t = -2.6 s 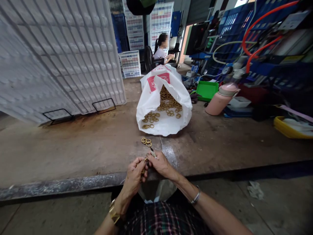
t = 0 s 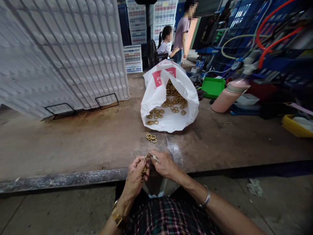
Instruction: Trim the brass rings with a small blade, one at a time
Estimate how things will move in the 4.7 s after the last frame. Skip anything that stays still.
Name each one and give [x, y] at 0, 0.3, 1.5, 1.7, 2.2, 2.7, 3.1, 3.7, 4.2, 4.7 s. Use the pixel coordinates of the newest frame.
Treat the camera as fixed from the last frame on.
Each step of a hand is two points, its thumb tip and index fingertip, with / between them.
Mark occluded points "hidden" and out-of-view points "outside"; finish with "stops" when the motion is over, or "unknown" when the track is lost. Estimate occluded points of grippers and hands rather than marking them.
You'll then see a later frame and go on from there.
small blade with white handle: [155, 157] [151, 160] [155, 135] [157, 136] [153, 147] [150, 151] [150, 158] [146, 161] [144, 163] [146, 158]
small bunch of brass rings: [145, 168] [144, 169] [139, 175] [139, 174] [137, 167] [141, 172] [139, 172] [134, 168] [134, 170] [136, 178]
brass ring: [154, 137] [154, 137] [154, 137] [154, 137] [147, 158] [145, 160] [144, 159] [143, 158] [141, 163] [141, 164]
left hand: [146, 159]/[147, 163] [146, 159]/[147, 165] [143, 163]/[143, 163] [142, 161]/[142, 163] [144, 161]/[147, 160] [143, 158]/[145, 162] [142, 159]/[143, 164] [142, 159]/[142, 165] [139, 162]/[140, 169] [138, 166]/[138, 170]
right hand: [152, 157]/[150, 161] [155, 163]/[149, 161] [154, 137]/[155, 135] [156, 138]/[155, 137] [145, 154]/[146, 155] [143, 154]/[147, 160] [148, 158]/[146, 161] [152, 163]/[147, 161] [151, 164]/[146, 161] [140, 157]/[143, 166]

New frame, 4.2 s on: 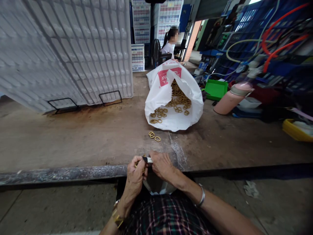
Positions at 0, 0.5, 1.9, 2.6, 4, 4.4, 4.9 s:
small blade with white handle: [148, 160] [152, 155] [148, 163] [147, 164] [160, 138] [159, 138] [163, 145]
small bunch of brass rings: [139, 166] [142, 174] [141, 172] [137, 171] [140, 182] [139, 180] [141, 178]
brass ring: [157, 138] [157, 138] [157, 138] [157, 138] [157, 138] [157, 143] [156, 149]
left hand: [145, 158]/[145, 165] [144, 162]/[144, 167] [144, 162]/[144, 168] [143, 164]/[143, 171] [144, 167]/[142, 172] [141, 164]/[141, 170] [145, 163]/[145, 162]
right hand: [154, 162]/[150, 158] [146, 154]/[148, 162] [154, 166]/[149, 164] [154, 167]/[149, 165] [162, 140]/[161, 138] [159, 140]/[160, 137] [158, 145]/[158, 149]

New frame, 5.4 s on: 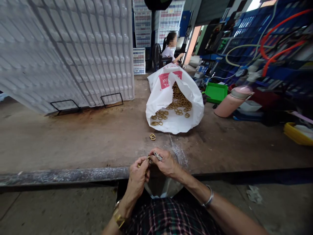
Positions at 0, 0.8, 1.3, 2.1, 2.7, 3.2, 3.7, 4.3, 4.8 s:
small blade with white handle: [157, 156] [154, 155] [156, 154] [150, 159] [151, 138] [150, 137] [154, 137] [164, 147] [163, 147]
brass ring: [153, 138] [153, 138] [153, 138] [153, 138] hidden hidden hidden [158, 155] [157, 156]
left hand: [149, 158]/[149, 161] [147, 159]/[147, 163] [148, 160]/[148, 166] [149, 165]/[150, 174] [159, 178]/[158, 190] unknown
right hand: [152, 156]/[150, 158] [148, 155]/[153, 162] [150, 154]/[150, 160] [158, 160]/[153, 158] [152, 140]/[152, 136] [154, 141]/[153, 136] [157, 139]/[154, 136] [157, 152]/[155, 154] [155, 152]/[155, 153]

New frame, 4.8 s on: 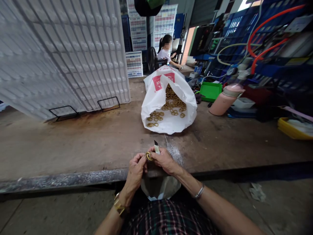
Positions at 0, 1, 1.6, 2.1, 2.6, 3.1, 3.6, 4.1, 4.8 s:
small blade with white handle: [156, 148] [156, 148] [156, 150] [150, 157] [157, 146] [151, 150] [152, 154] [151, 155] [149, 152]
brass ring: [149, 157] [147, 154] [148, 154] [146, 156] [146, 155] [146, 165] [147, 164] [145, 165] hidden
brass ring: hidden hidden hidden hidden [154, 149] [145, 158] [145, 158] [144, 159] [143, 160]
left hand: [146, 155]/[147, 159] [147, 154]/[148, 158] [148, 155]/[148, 160] [148, 154]/[147, 159] [147, 157]/[147, 162] [142, 155]/[144, 160] [145, 158]/[145, 160] [144, 157]/[144, 162] [143, 161]/[143, 162]
right hand: [149, 153]/[149, 154] [149, 151]/[150, 156] [151, 151]/[150, 154] [154, 159]/[150, 157] [156, 148]/[154, 150] [144, 155]/[146, 163] [146, 153]/[147, 158] [146, 155]/[148, 160] [144, 155]/[142, 157]

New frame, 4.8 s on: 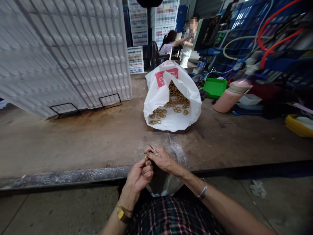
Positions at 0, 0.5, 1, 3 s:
small blade with white handle: [153, 150] [155, 149] [156, 148] [167, 142]
brass ring: [147, 157] [147, 159] [150, 159] [96, 139]
left hand: [146, 158]/[146, 159] [148, 159]/[149, 159] [150, 160]/[148, 162] [99, 140]/[99, 142]
right hand: [148, 153]/[146, 155] [149, 153]/[147, 157] [150, 154]/[148, 158] [169, 144]/[167, 140]

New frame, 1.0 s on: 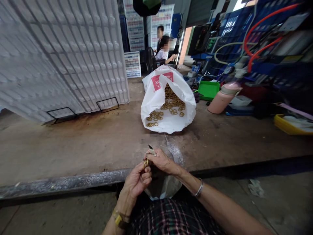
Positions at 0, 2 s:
small blade with white handle: [152, 150] [164, 144]
brass ring: [146, 162] [92, 144]
left hand: [146, 163]/[145, 164] [95, 144]/[95, 146]
right hand: [146, 157]/[145, 161] [165, 146]/[163, 142]

